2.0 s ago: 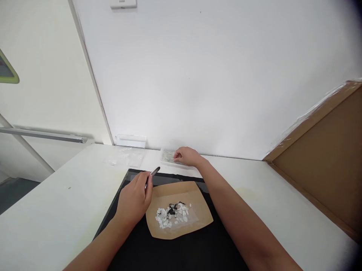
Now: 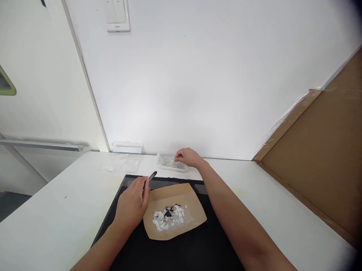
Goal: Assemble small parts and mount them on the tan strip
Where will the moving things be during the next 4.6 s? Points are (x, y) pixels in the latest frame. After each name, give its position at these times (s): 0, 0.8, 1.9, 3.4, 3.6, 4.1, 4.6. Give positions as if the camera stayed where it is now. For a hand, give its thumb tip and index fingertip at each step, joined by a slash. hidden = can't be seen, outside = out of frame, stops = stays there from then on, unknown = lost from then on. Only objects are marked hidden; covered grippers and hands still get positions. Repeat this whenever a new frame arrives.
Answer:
black nail file: (149, 179) (150, 179) (151, 179) (173, 202) (174, 203) stops
small clear plastic tip: hidden hidden (185, 158) (179, 200) (181, 200) (179, 199) (177, 204)
left hand: (148, 183)/(149, 183) (148, 183)/(149, 183) (149, 184)/(152, 184) (173, 205)/(174, 224) stops
right hand: (176, 160)/(177, 161) (181, 165)/(174, 163) (191, 153)/(189, 156) (183, 204)/(183, 206) (184, 203)/(184, 207) (184, 202)/(184, 205) (183, 206)/(182, 211)

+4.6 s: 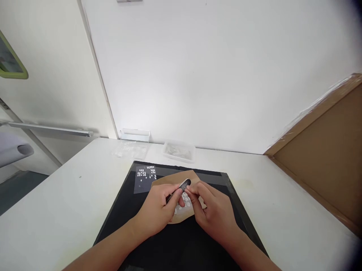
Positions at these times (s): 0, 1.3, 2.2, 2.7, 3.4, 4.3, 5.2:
left hand: (183, 190)/(182, 206) (181, 189)/(180, 207) (179, 189)/(179, 205) (180, 191)/(181, 203) (178, 191)/(183, 196) (179, 190)/(182, 201) (180, 190)/(178, 206)
right hand: (192, 191)/(191, 196) (190, 188)/(191, 198) (187, 187)/(189, 196) (189, 182)/(191, 190) (188, 185)/(190, 194) stops

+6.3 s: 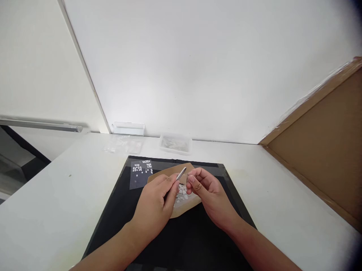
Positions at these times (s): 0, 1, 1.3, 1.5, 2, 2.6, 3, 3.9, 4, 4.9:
small clear plastic tip: (188, 176) (183, 184) (185, 181) (183, 181) (187, 175) (184, 178) (180, 185) (182, 175) (179, 182) (180, 175)
left hand: (177, 183)/(183, 189) (180, 188)/(182, 171) (178, 186)/(183, 174) (178, 185)/(185, 181) (179, 187)/(185, 183) (178, 184)/(182, 194) (177, 184)/(179, 199) (176, 183)/(179, 197) (176, 183)/(180, 196) (174, 184)/(179, 192)
right hand: (190, 176)/(189, 179) (188, 184)/(187, 184) (187, 182)/(188, 177) (188, 182)/(185, 180) (192, 178)/(190, 181) (187, 181)/(187, 188) (186, 181)/(188, 190) (188, 176)/(188, 185) stops

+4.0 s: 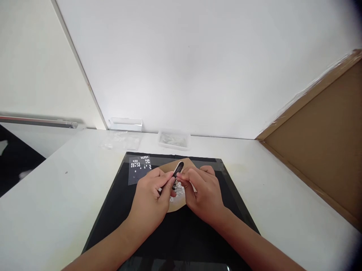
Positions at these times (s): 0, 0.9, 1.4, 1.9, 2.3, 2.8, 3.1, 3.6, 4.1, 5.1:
black nail file: (176, 172) (176, 171) (177, 171) (177, 172) (176, 172) (178, 174) (180, 175) (180, 176) (176, 172) (164, 163)
small clear plastic tip: (177, 176) (179, 169) (181, 168) (179, 173) (189, 166) (188, 167) (187, 168) (187, 171) (190, 168) (195, 164)
left hand: (175, 177)/(179, 190) (173, 177)/(178, 186) (173, 178)/(176, 191) (173, 177)/(178, 187) (174, 177)/(181, 176) (176, 178)/(182, 180) (178, 180)/(186, 175) (178, 179)/(185, 174) (175, 177)/(180, 178) (163, 167)/(165, 163)
right hand: (184, 171)/(186, 181) (186, 170)/(187, 181) (188, 169)/(187, 180) (184, 172)/(184, 178) (191, 168)/(192, 169) (191, 170)/(190, 169) (191, 171)/(188, 169) (189, 172)/(189, 171) (192, 169)/(193, 169) (197, 164)/(199, 166)

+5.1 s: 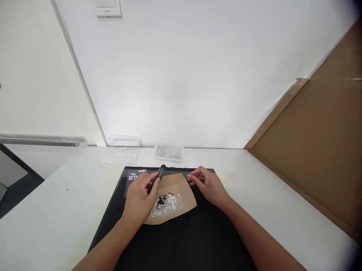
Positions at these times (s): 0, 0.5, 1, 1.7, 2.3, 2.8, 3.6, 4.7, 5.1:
black nail file: (159, 175) (159, 176) (161, 181) (160, 178) (154, 173) (150, 170) stops
small clear plastic tip: (188, 175) (194, 172) (197, 170) (206, 165) (189, 163) (174, 149) hidden hidden hidden
left hand: (159, 179)/(160, 176) (159, 180)/(160, 176) (167, 185)/(165, 179) (163, 181)/(164, 180) (155, 177)/(155, 169) (150, 175)/(150, 167) stops
right hand: (189, 175)/(192, 177) (196, 172)/(198, 174) (198, 170)/(200, 173) (207, 162)/(206, 168) (189, 164)/(189, 162) (174, 148)/(175, 150) (174, 159)/(175, 159) (172, 153)/(173, 157) (173, 157)/(172, 157)

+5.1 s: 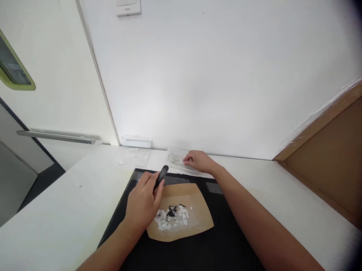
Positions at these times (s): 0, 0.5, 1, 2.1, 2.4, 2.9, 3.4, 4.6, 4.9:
black nail file: (161, 176) (161, 177) (161, 177) (168, 178) (167, 181) (179, 192) stops
small clear plastic tip: hidden hidden (186, 155) (182, 185) (184, 195) (187, 191) (184, 192) (185, 195) (188, 188)
left hand: (161, 182)/(161, 173) (161, 182)/(162, 174) (161, 182)/(162, 173) (164, 186)/(169, 192) (167, 184)/(170, 196) (177, 196)/(179, 209) (180, 198)/(181, 212) (179, 199)/(179, 217) (179, 199)/(181, 217)
right hand: (185, 163)/(185, 163) (187, 157)/(186, 157) (187, 154)/(187, 158) (185, 187)/(185, 185) (185, 199)/(186, 193) (190, 194)/(188, 193) (189, 197)/(186, 197) (189, 192)/(191, 203) (191, 192)/(192, 202)

